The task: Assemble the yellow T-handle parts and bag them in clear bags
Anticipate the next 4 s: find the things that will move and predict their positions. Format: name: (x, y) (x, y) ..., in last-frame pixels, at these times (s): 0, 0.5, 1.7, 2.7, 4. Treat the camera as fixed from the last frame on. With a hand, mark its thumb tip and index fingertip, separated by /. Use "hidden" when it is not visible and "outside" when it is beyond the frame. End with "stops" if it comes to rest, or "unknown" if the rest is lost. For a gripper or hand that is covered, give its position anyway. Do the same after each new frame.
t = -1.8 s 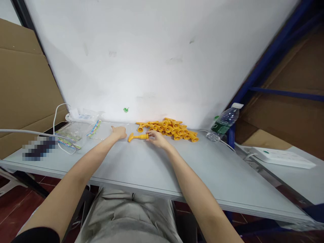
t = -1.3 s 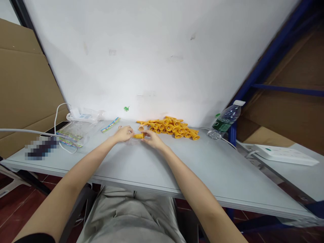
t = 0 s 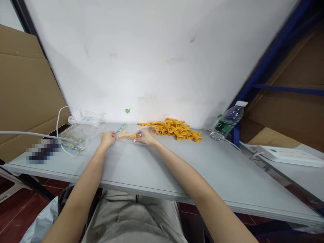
clear bag with colorful header: (129, 136) (127, 136) (121, 136) (124, 138) (127, 140)
yellow T-handle part: (129, 136) (124, 137) (118, 138) (122, 139) (127, 144)
yellow T-handle part: hidden (145, 125) (145, 125) (142, 134) (129, 134)
left hand: (114, 137)/(117, 135) (112, 133)/(114, 131) (111, 135)/(113, 133) (116, 136)/(116, 134) (124, 136)/(125, 132)
right hand: (135, 141)/(136, 136) (131, 142)/(129, 137) (141, 129)/(141, 130) (144, 136)/(144, 132) (133, 138)/(132, 133)

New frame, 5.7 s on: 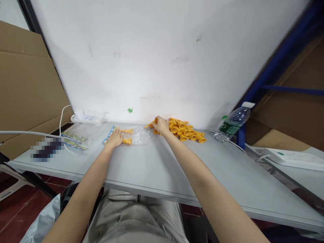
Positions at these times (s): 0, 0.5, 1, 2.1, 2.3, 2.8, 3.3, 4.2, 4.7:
yellow T-handle part: (156, 122) (156, 122) (146, 138) (139, 133) (140, 134) (136, 134) (135, 137) (132, 135) (131, 134)
left hand: (122, 134)/(121, 131) (112, 131)/(113, 130) (118, 136)/(116, 135) (126, 135)/(126, 132) (126, 135)/(126, 133) (126, 135)/(123, 129) (122, 131)/(121, 129) (124, 134)/(124, 130) (124, 133)/(125, 129)
right hand: (154, 123)/(154, 121) (152, 123)/(153, 122) (150, 141)/(144, 139) (143, 135)/(143, 137) (144, 136)/(143, 136) (142, 137)/(139, 133) (143, 135)/(140, 134) (154, 130)/(153, 128) (156, 132)/(151, 130)

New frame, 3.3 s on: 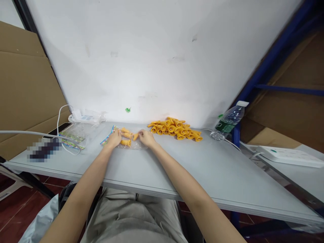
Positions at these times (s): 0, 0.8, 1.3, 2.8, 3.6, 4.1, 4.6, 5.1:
yellow T-handle part: hidden (153, 125) (152, 125) (139, 134) (137, 135) (133, 138) stops
right hand: (141, 135)/(137, 134) (152, 129)/(151, 127) (154, 132)/(149, 130) (136, 139)/(136, 138) (138, 139)/(136, 136) (133, 140)/(136, 141) (133, 137)/(134, 139) (135, 135)/(136, 137)

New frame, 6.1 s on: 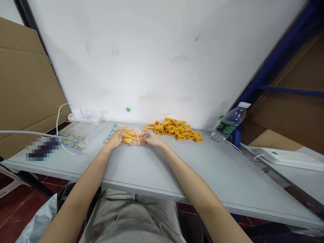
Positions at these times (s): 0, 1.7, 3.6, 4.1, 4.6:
clear bag with colorful header: (128, 136) (128, 135) (129, 136) (132, 139) (137, 145)
yellow T-handle part: (150, 127) (146, 132) (135, 134) hidden hidden
right hand: (140, 140)/(141, 138) (154, 123)/(153, 127) (140, 134)/(143, 138) (152, 131)/(153, 130) (150, 132)/(151, 133)

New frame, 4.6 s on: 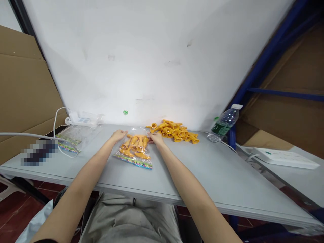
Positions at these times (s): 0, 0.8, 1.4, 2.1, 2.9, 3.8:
clear bag with colorful header: (135, 148) (136, 150) (135, 151) (135, 152) (132, 151) (137, 154)
left hand: (127, 132)/(125, 134) (129, 134)/(127, 135) (128, 134)/(126, 134) (128, 136)/(126, 135) (120, 136)/(125, 138) (127, 134)/(131, 137)
right hand: (147, 134)/(148, 136) (146, 135)/(148, 137) (147, 136)/(147, 135) (147, 137)/(148, 136) (148, 140)/(146, 141) (136, 139)/(139, 142)

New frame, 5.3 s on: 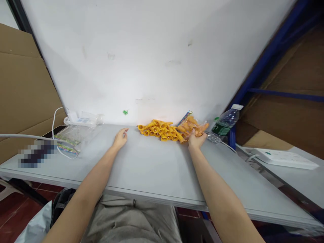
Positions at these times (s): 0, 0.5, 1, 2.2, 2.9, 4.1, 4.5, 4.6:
clear bag with colorful header: (191, 128) (192, 131) (194, 134) (197, 136) (195, 136) stops
clear bag with colorful header: hidden hidden hidden hidden (82, 137) (84, 129) (109, 130) (114, 136)
left hand: (125, 135)/(129, 129) (125, 135)/(127, 130) (125, 132)/(123, 127) (137, 128)/(136, 126) (145, 132)/(139, 126) (83, 122)/(86, 115) (108, 138)/(119, 134) (115, 144)/(123, 140)

